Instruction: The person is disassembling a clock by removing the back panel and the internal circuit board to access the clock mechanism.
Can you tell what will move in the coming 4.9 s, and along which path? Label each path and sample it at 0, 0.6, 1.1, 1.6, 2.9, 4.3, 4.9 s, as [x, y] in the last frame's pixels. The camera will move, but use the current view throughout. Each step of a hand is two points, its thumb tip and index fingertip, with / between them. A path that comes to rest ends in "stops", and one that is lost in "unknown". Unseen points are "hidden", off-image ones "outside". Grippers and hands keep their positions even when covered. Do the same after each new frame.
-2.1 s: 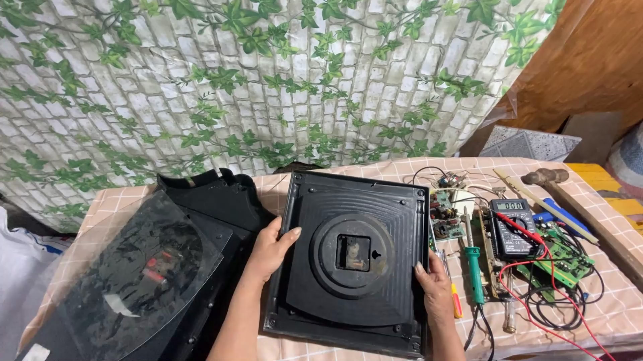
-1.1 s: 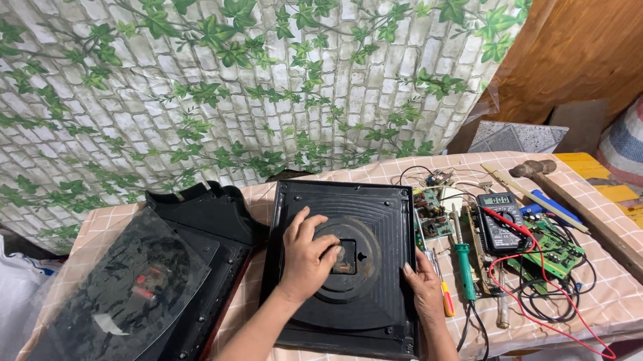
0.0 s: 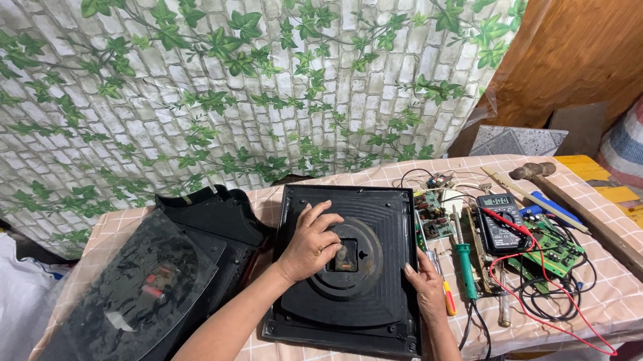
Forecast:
left hand: [340, 244]/[336, 247] [339, 244]/[336, 250] [416, 295]/[421, 262] [344, 244]/[348, 238] [339, 247]/[337, 244] stops

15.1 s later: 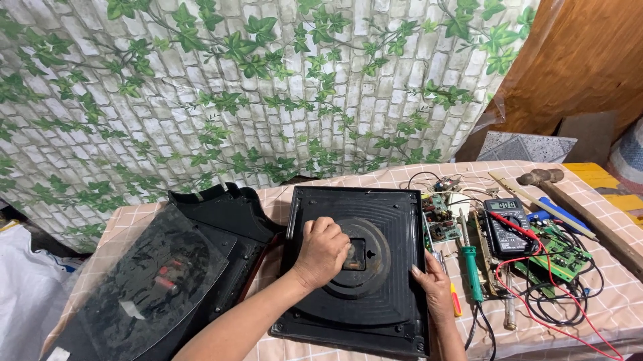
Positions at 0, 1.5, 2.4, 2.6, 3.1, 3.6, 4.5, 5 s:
left hand: [347, 245]/[342, 248] [349, 247]/[345, 244] [348, 243]/[344, 247] [348, 241]/[342, 244] [348, 244]/[342, 245] [348, 243]/[342, 250] [301, 255]/[290, 235] [295, 250]/[286, 232]

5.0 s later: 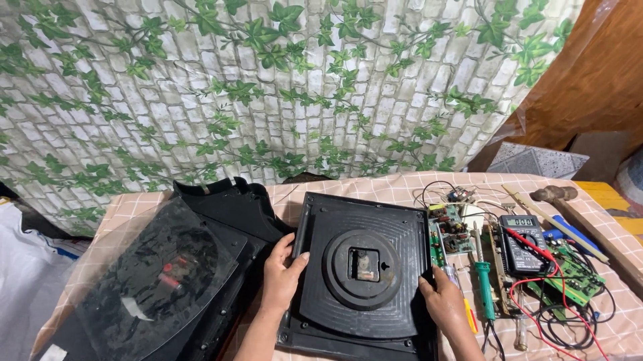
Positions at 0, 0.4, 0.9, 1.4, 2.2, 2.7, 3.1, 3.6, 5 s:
right hand: [421, 279]/[434, 265] [434, 260]/[434, 261] [468, 198]/[469, 186] [467, 200]/[470, 196] [477, 199]/[476, 193] [465, 197]/[469, 197] [469, 202]/[470, 193] [474, 203]/[470, 195] [469, 200]/[473, 190]

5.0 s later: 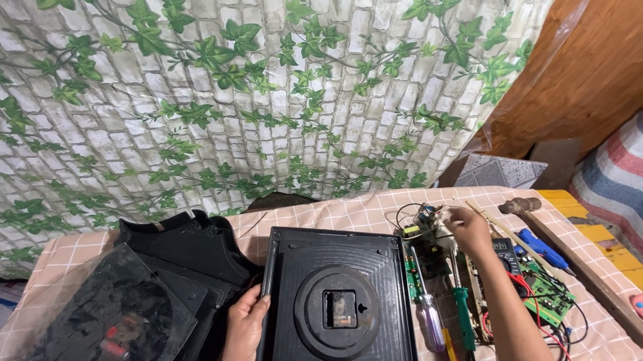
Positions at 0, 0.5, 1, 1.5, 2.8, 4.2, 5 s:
right hand: [443, 223]/[446, 212] [425, 224]/[429, 228] [440, 222]/[436, 219] [454, 240]/[451, 233] [485, 190]/[487, 190] [516, 259]/[518, 254] [506, 261]/[512, 259]

